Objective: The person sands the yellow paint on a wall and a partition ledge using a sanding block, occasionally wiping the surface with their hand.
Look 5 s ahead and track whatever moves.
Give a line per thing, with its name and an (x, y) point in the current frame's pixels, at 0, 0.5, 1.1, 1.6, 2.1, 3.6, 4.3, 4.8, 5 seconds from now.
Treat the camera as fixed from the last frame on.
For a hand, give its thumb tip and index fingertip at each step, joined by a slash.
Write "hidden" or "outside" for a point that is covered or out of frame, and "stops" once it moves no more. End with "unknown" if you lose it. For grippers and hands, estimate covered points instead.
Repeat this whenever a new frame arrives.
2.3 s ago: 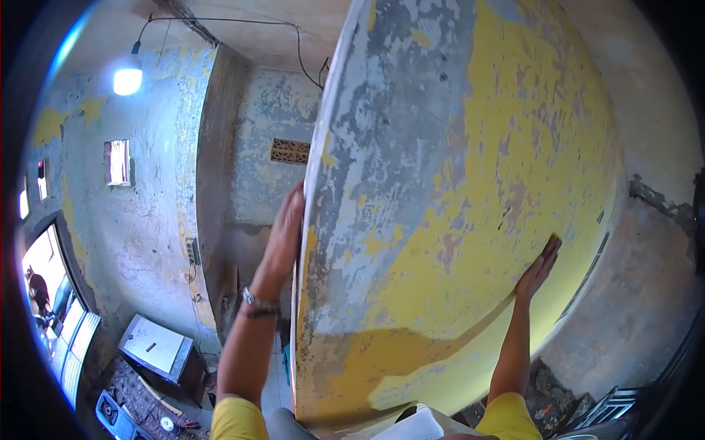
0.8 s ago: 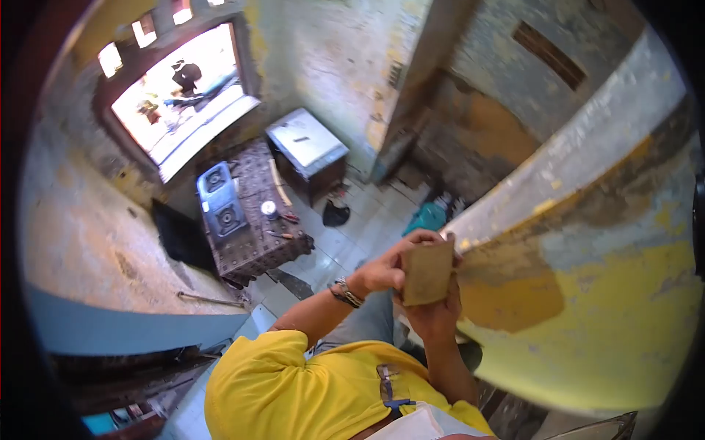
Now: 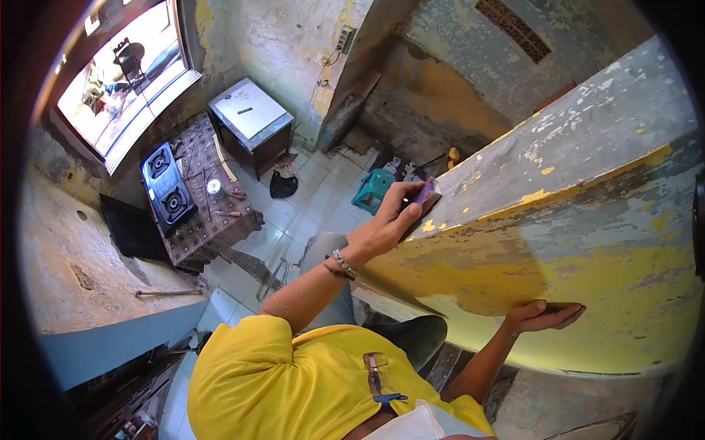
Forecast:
purple sanding block with brown sandpaper: (424, 199) (426, 179) (533, 134) (580, 113) (583, 105) (388, 213) (370, 223) (393, 224) (369, 227)
left hand: (419, 208)/(421, 185) (427, 186)/(431, 174) (527, 161)/(534, 118) (569, 134)/(571, 95) (571, 126)/(571, 93) (396, 214)/(397, 204) (371, 223)/(373, 231) (379, 231)/(384, 224) (371, 228)/(371, 230)

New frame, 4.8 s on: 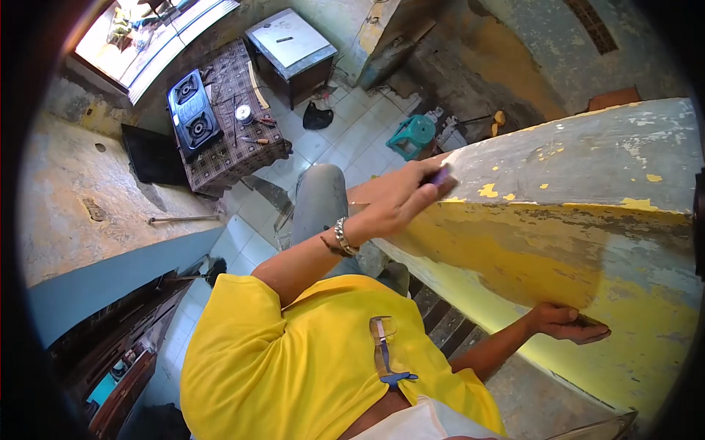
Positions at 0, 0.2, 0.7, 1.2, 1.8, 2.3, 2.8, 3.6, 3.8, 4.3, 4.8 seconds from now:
purple sanding block with brown sandpaper: (438, 177) (406, 173) (438, 162) (462, 162) (456, 144) (438, 151) (424, 176) (473, 145) (426, 157) (421, 162) (452, 160)
left hand: (421, 182)/(427, 174) (409, 175)/(407, 177) (440, 172)/(440, 163) (459, 173)/(464, 152) (455, 150)/(457, 146) (440, 157)/(443, 152) (422, 184)/(432, 168) (475, 159)/(482, 138) (434, 164)/(438, 162) (420, 169)/(424, 163) (449, 170)/(457, 154)

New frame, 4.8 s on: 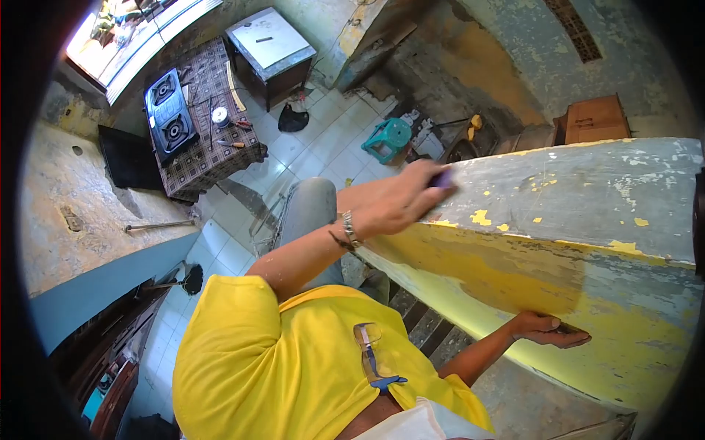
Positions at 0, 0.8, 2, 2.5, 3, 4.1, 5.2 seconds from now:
purple sanding block with brown sandpaper: (442, 180) (413, 162) (482, 310) (512, 308) stops
left hand: (440, 192)/(446, 172) (415, 169)/(423, 172) (404, 244)/(410, 205) (442, 246)/(446, 186) (387, 256)/(391, 210) (379, 242)/(391, 204) (380, 220)/(378, 218)
right hand: (560, 322)/(589, 333) (560, 324)/(588, 333) (482, 325)/(507, 307) (518, 324)/(535, 310) stops

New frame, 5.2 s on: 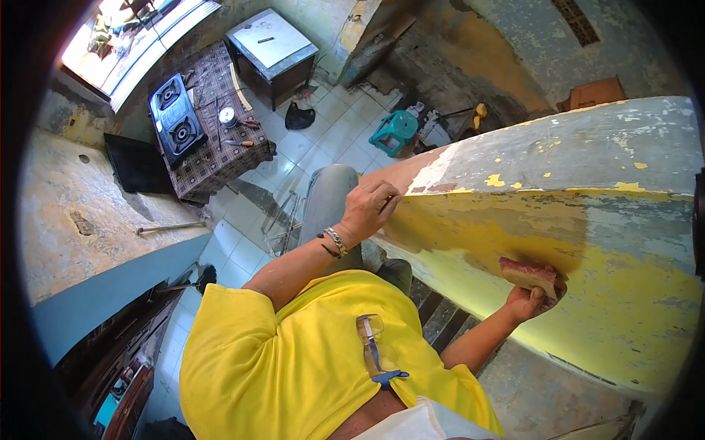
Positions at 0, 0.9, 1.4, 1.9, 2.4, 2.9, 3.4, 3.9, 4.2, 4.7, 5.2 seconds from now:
purple sanding block with brown sandpaper: (530, 276) (531, 278) (531, 279) (396, 232) (389, 215) (420, 174) (435, 170) (416, 173) hidden (619, 110) hidden
left hand: (397, 198)/(394, 196) (390, 220)/(408, 186) (387, 220)/(403, 188) (366, 211)/(413, 219) (373, 204)/(402, 202) (421, 181)/(422, 160) (437, 180)/(439, 161) (415, 174)/(417, 166) unknown
right hand: (538, 291)/(554, 279) (538, 291)/(556, 278) (537, 293)/(557, 278) (412, 222)/(408, 215) (425, 252)/(445, 218) (575, 277)/(603, 288) (570, 279)/(602, 291) (567, 281)/(594, 287) (566, 277)/(594, 283) (571, 280)/(597, 285) (597, 309)/(616, 312)

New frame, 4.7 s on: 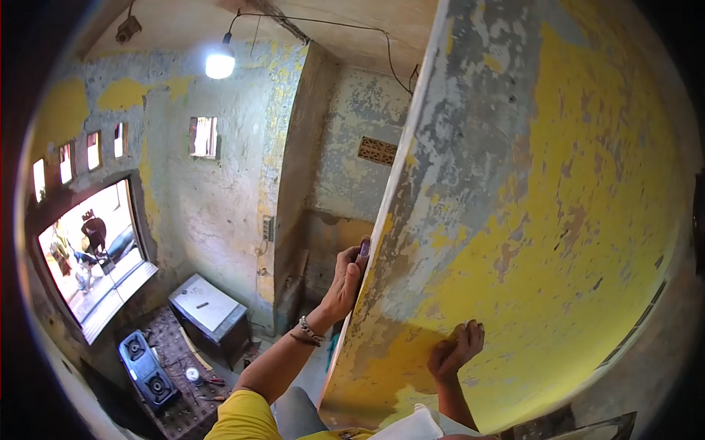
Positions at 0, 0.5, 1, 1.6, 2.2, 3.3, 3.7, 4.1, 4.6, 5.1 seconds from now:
purple sanding block with brown sandpaper: (363, 251) hidden hidden (385, 181) (376, 211) (385, 184) (412, 105) (420, 55) (361, 270) (362, 260)
left hand: (353, 258)/(365, 238) (338, 205)/(350, 182) (401, 96)/(414, 109) (375, 193)/(391, 171) (368, 217)/(380, 203) (373, 196)/(386, 183) (397, 102)/(410, 108) (412, 71)/(430, 72) (356, 285)/(363, 258) (357, 271)/(366, 248)
right hand: (443, 342)/(463, 325) (499, 329)/(519, 310) (500, 330)/(520, 311) (498, 330)/(523, 311) (456, 155)/(488, 101) unknown

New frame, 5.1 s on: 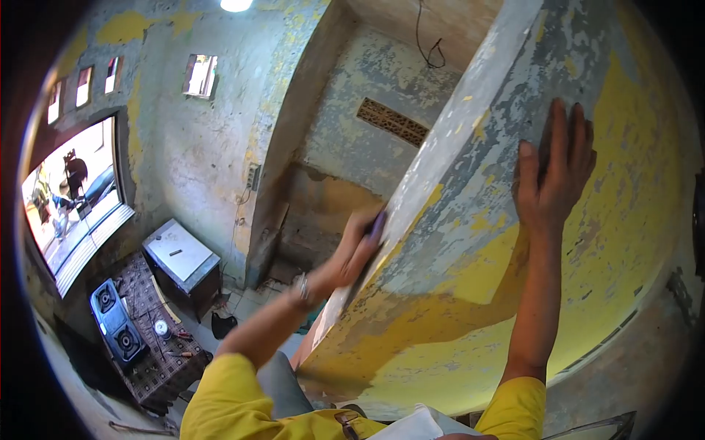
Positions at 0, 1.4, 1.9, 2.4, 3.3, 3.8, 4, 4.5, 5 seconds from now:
purple sanding block with brown sandpaper: (377, 228) (338, 278) (343, 276) (327, 316) (340, 289) (343, 282) (512, 43) (337, 303) (456, 131)
left hand: (372, 240)/(381, 215) (340, 283)/(338, 281) (342, 281)/(346, 278) (322, 323)/(327, 312) (340, 300)/(342, 290) (340, 290)/(344, 278) (512, 89)/(520, 50) (331, 319)/(338, 297) (448, 159)/(459, 127)
right hand: (524, 144)/(554, 101) (523, 149)/(552, 105) (527, 149)/(550, 110) (524, 147)/(546, 110) (529, 136)/(550, 107) (531, 153)/(549, 115) (532, 153)/(554, 116) (533, 153)/(549, 113) (509, 176)/(536, 122)

